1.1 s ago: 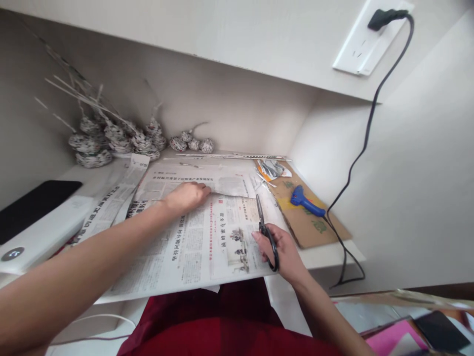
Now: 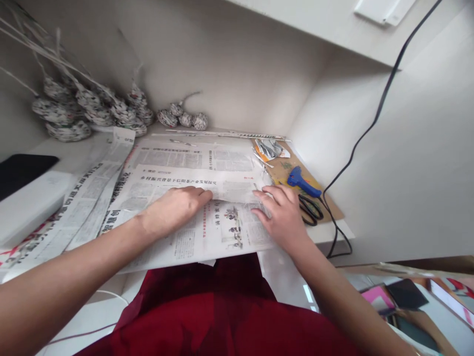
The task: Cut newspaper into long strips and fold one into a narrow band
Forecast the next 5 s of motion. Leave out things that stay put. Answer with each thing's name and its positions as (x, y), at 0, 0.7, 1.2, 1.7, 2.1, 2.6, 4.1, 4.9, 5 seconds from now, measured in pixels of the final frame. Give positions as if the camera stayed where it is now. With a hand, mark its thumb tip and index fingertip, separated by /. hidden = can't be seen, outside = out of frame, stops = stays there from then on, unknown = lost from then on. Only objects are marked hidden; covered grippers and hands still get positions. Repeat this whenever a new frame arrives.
long newspaper strip: (204, 190) (197, 197) (195, 208) (191, 205) (193, 202) (197, 203) (195, 205) stops
left hand: (193, 203)/(204, 203) (187, 221)/(202, 221) (173, 239)/(197, 231) (132, 213)/(127, 215) (138, 205)/(127, 208) (138, 206)/(129, 202) (134, 205)/(117, 207) stops
right hand: (255, 206)/(253, 195) (284, 235)/(283, 210) (250, 230)/(238, 227) (251, 218)/(251, 223) (248, 212)/(257, 221) (246, 213)/(260, 218) stops

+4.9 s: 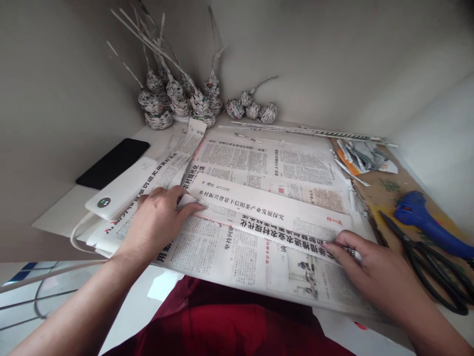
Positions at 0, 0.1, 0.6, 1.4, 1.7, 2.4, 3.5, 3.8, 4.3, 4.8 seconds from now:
left hand: (200, 202)/(186, 199) (200, 202)/(186, 199) (200, 203)/(187, 199) (201, 202)/(187, 199) (200, 202)/(187, 200) (198, 203)/(183, 200) (200, 202)/(185, 185) (197, 208)/(199, 207) (189, 214)/(203, 210) (218, 247)/(216, 209)

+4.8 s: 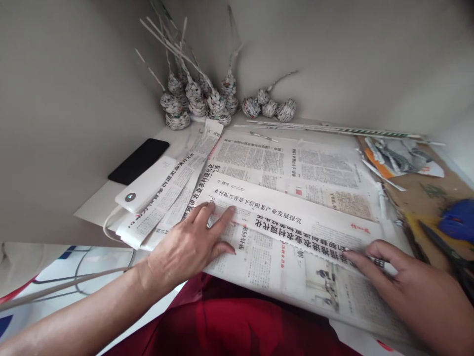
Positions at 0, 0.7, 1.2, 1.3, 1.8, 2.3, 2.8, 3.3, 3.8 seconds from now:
left hand: (232, 245)/(231, 208) (245, 265)/(249, 216) unknown

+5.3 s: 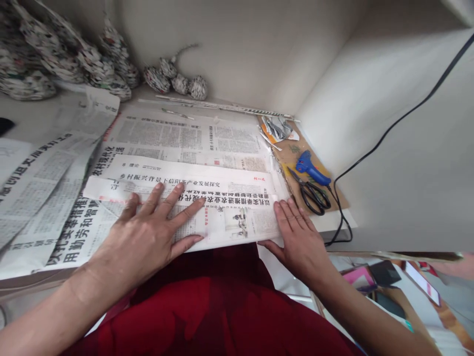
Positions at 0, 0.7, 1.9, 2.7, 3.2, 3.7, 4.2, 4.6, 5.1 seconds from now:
left hand: (196, 232)/(203, 199) (199, 236)/(203, 200) (184, 264)/(171, 198) (157, 225)/(129, 182) (219, 249)/(209, 199) (120, 240)/(99, 189) (210, 257)/(204, 202) (185, 239)/(188, 195) (138, 205)/(143, 185)
right hand: (260, 239)/(276, 204) (209, 255)/(223, 204) (254, 229)/(256, 199) (255, 228)/(256, 199) (257, 227)/(257, 199) (252, 229)/(257, 197) (182, 264)/(205, 200) (195, 257)/(219, 196) (258, 216)/(264, 194)

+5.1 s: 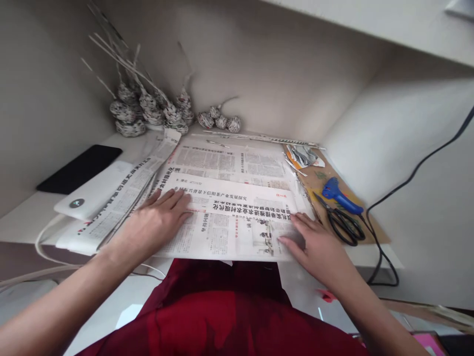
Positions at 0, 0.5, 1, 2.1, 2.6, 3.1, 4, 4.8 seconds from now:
long newspaper strip: (226, 197) (229, 198) (234, 211) (239, 201) (229, 203) (230, 211) (237, 215) (238, 217)
left hand: (187, 213)/(189, 198) (193, 215)/(210, 205) (227, 282)/(238, 255) unknown
right hand: (283, 236)/(289, 216) (246, 235)/(245, 219) (266, 196)/(264, 188) (247, 193)/(239, 185) (238, 193)/(227, 188) (248, 207)/(241, 192) (260, 240)/(258, 208) (296, 209)/(292, 201)

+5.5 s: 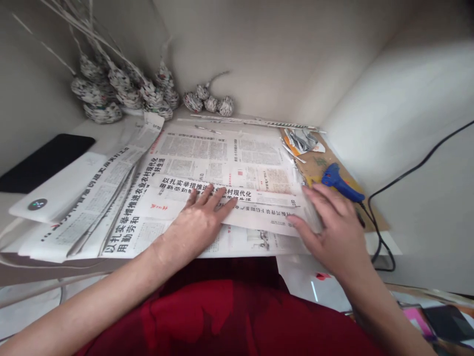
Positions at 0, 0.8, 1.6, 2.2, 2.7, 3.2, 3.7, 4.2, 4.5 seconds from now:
long newspaper strip: (230, 205) (224, 207) (228, 204) (227, 205) (223, 202) (221, 197) (216, 196) stops
left hand: (211, 215)/(233, 200) (197, 208)/(226, 201) (203, 217)/(222, 201) (213, 217)/(228, 196) (199, 215)/(211, 206) (183, 200)/(188, 189) (174, 190)/(178, 191) (180, 190)/(171, 193) (177, 188)/(164, 190)
right hand: (287, 216)/(296, 187) (234, 213)/(234, 186) (244, 224)/(238, 211) (237, 223)/(237, 190) (255, 221)/(245, 214) (265, 206)/(267, 218) (265, 204)/(271, 215) stops

